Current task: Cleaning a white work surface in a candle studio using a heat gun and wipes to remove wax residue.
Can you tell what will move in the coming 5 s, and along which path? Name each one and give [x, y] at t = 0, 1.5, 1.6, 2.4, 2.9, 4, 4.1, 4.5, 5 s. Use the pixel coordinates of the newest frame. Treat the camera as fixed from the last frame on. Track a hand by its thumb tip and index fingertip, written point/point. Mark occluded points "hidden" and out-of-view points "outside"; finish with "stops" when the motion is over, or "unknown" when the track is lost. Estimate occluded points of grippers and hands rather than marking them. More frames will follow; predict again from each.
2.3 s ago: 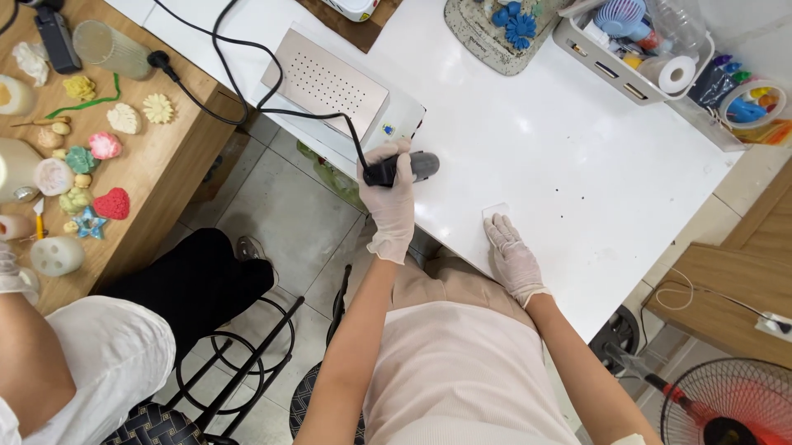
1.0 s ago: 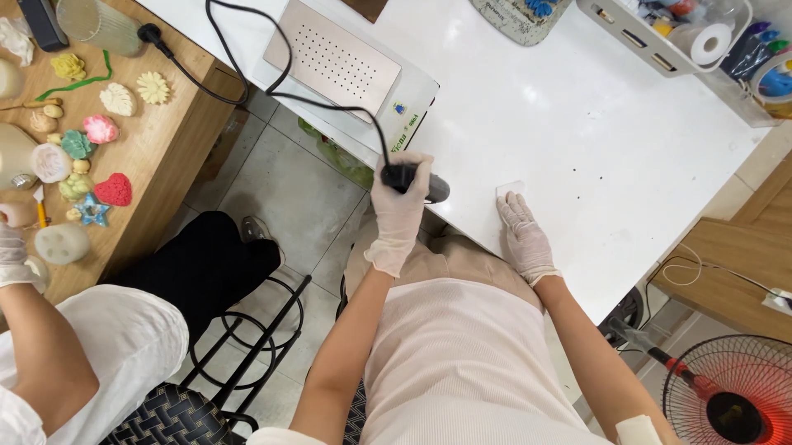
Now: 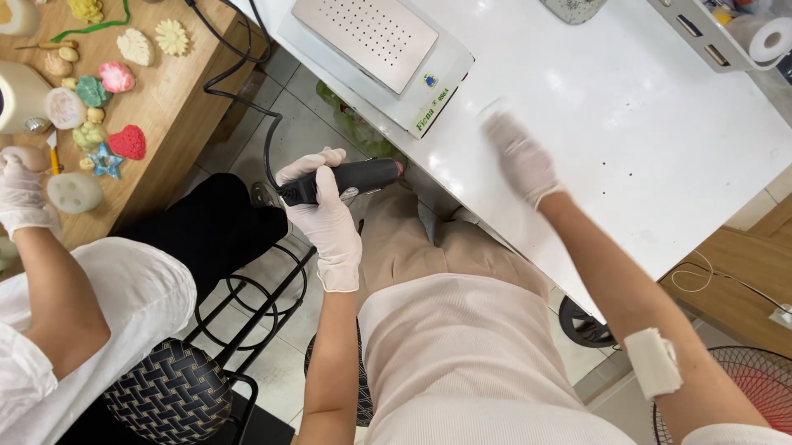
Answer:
black heat gun with red tip: [344, 180] [338, 185] [337, 185] [445, 173] [519, 193] [607, 136] [603, 135] [599, 140] [606, 129]
folded white wipe: [495, 117] [384, 144] [377, 139] [473, 191] [524, 221] [646, 273] [645, 281] [619, 296] [618, 283]
left hand: [328, 170]/[316, 162] [312, 178]/[301, 171] [313, 178]/[304, 172] [428, 154]/[409, 145] [504, 167]/[491, 162] [614, 103]/[602, 99] [614, 102]/[600, 99] [615, 107]/[595, 100] [624, 96]/[603, 86]
right hand: [508, 149]/[486, 120] [397, 175]/[375, 148] [391, 168]/[372, 140] [499, 209]/[478, 177] [535, 242]/[524, 217] [621, 301]/[646, 277] [620, 305]/[647, 284] [593, 320]/[623, 300] [595, 307]/[622, 287]

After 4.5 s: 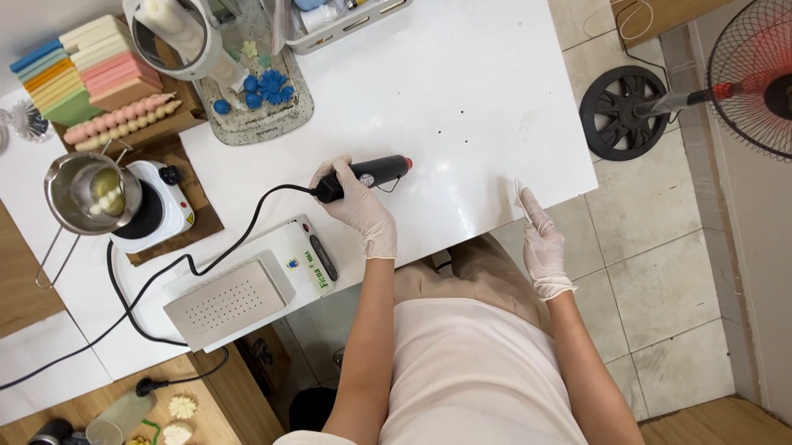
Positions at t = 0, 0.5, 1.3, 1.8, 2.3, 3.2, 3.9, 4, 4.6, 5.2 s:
black heat gun with red tip: [365, 177] [358, 170] [374, 196] [376, 204] [381, 210] [345, 327] [315, 332] [313, 329] [338, 315] [343, 294]
folded white wipe: [519, 193] [509, 184] [502, 153] [494, 154] [457, 216] [394, 197] [378, 229] [383, 248] [416, 239] hidden
left hand: [342, 159]/[331, 168] [335, 152]/[322, 160] [347, 176]/[340, 186] [345, 189]/[339, 198] [349, 201]/[344, 207] [310, 345]/[304, 343] [273, 355]/[274, 352] [272, 353]/[273, 350] [297, 329]/[297, 327] [314, 291]/[309, 290]
right hand: [528, 225]/[524, 191] [520, 214]/[515, 182] [521, 178]/[505, 148] [519, 173]/[498, 147] [483, 229]/[455, 222] [427, 203]/[391, 205] [406, 233]/[371, 235] [415, 246]/[382, 251] [425, 251]/[415, 246] [529, 374]/[542, 324]

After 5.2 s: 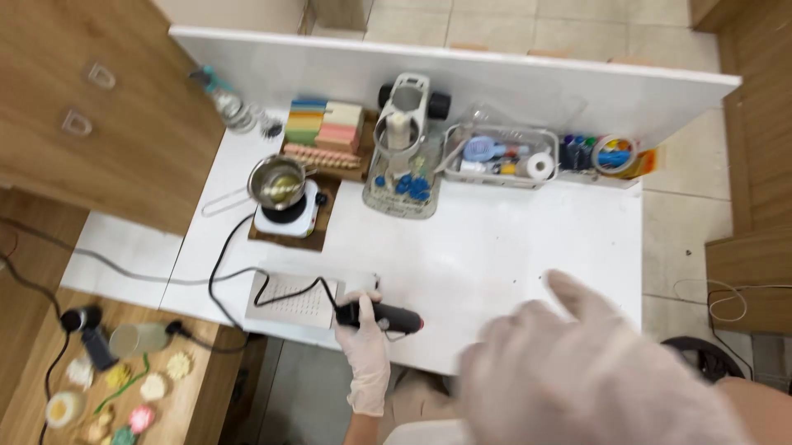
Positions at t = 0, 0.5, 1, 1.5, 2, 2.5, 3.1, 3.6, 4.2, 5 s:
black heat gun with red tip: [381, 318] [389, 320] [394, 318] [387, 316] [396, 306] [397, 302] [399, 228] [409, 198] [420, 186] [419, 179]
folded white wipe: hidden hidden hidden [604, 280] [616, 269] [486, 291] [528, 357] [512, 362] [462, 283] [454, 266]
left hand: [366, 300]/[362, 299] [371, 299]/[369, 299] [376, 295]/[374, 296] [370, 290]/[369, 291] [380, 279]/[378, 281] [383, 276]/[371, 276] [384, 207]/[371, 210] [400, 178]/[383, 182] [407, 167]/[396, 175] [403, 165]/[392, 169]
right hand: [503, 385]/[526, 370] [535, 403]/[575, 400] [687, 368]/[694, 342] [619, 315]/[599, 282] [611, 370]/[585, 324] [508, 284]/[484, 273] [536, 371]/[536, 355] [520, 374]/[523, 357] [467, 310]/[457, 284] [459, 291]/[446, 265]

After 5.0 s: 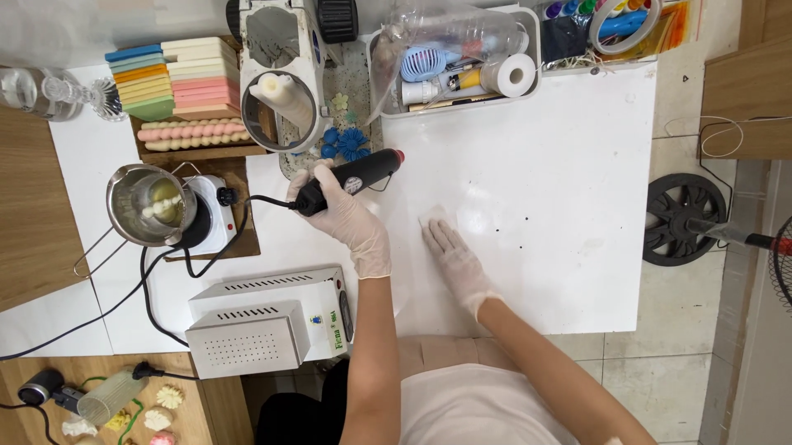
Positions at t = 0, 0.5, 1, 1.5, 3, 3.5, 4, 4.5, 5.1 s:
black heat gun with red tip: [353, 177] [338, 200] [320, 210] [311, 219] [412, 214] [432, 230] [439, 235] [438, 244] [459, 256]
folded white wipe: [434, 222] [416, 145] [415, 144] [402, 182] [433, 276] hidden hidden hidden hidden
left hand: [321, 167]/[308, 175] [303, 191]/[294, 196] [278, 208]/[268, 213] [271, 220]/[263, 226] [378, 201]/[379, 201] [401, 212]/[398, 213] [409, 217]/[409, 217] [404, 227]/[406, 228] [424, 238]/[422, 237]
right hand: [448, 251]/[425, 225] [425, 176]/[405, 151] [423, 180]/[400, 155] [424, 199]/[401, 175] [441, 297]/[425, 275] [444, 293]/[435, 271] [449, 303]/[447, 290] [440, 301]/[430, 276] [444, 296]/[440, 273]

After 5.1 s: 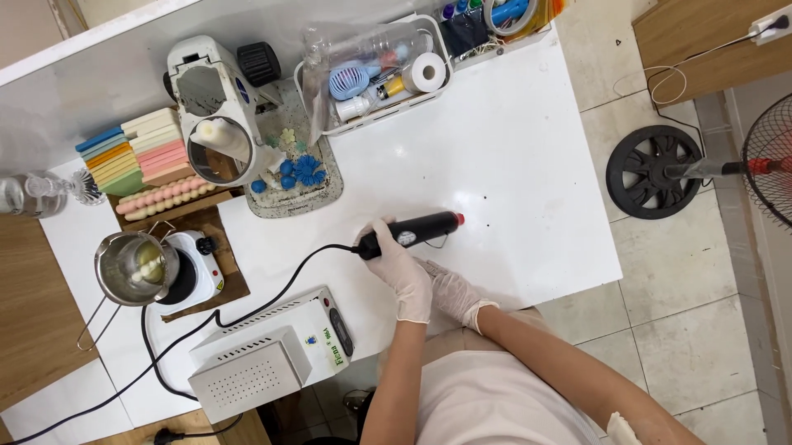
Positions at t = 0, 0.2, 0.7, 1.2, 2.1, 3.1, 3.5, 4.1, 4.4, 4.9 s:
black heat gun with red tip: [411, 232] [401, 232] [394, 217] [388, 230] [334, 224] [314, 181] [327, 199] [340, 264] [350, 283] [391, 301]
folded white wipe: hidden hidden hidden [409, 263] [375, 248] [459, 109] [394, 244] [417, 268] [438, 256] [469, 292]
left hand: [374, 223]/[374, 225] [366, 222]/[370, 224] [358, 209]/[365, 209] [358, 216]/[358, 219] [285, 226]/[293, 226] [257, 191]/[274, 185] [276, 202]/[287, 201] [293, 263]/[303, 253] [299, 278]/[309, 267] [356, 287]/[362, 279]
right hand: [431, 287]/[421, 266] [434, 287]/[420, 267] [430, 288]/[418, 271] [425, 284]/[404, 261] [400, 252]/[378, 234] [465, 138]/[440, 112] [419, 249]/[392, 233] [438, 274]/[419, 252] [439, 288]/[428, 257] [483, 322]/[462, 290]

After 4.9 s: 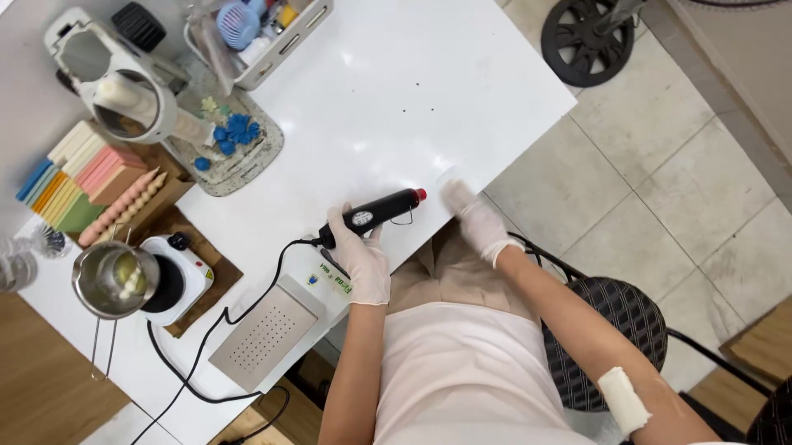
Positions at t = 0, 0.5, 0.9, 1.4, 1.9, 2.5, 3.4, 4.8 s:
black heat gun with red tip: [372, 215] [403, 219] [402, 223] [401, 206] [425, 213] [425, 210] [414, 208] [411, 192]
folded white wipe: [452, 189] [541, 209] [546, 159] [548, 101] [552, 97] [579, 89] [567, 104] [524, 94]
left hand: [332, 209]/[339, 206] [368, 214]/[375, 210] [370, 230]/[377, 222] [365, 231]/[361, 222] [392, 218]/[393, 214] [391, 217]/[397, 210] [379, 215]/[386, 210] [376, 204]/[382, 202]
right hand: [476, 214]/[444, 189] [557, 212]/[556, 192] [566, 165]/[554, 148] [563, 102]/[544, 89] [569, 99]/[553, 85] [589, 102]/[571, 95] [583, 99]/[577, 93] [536, 122]/[517, 100]

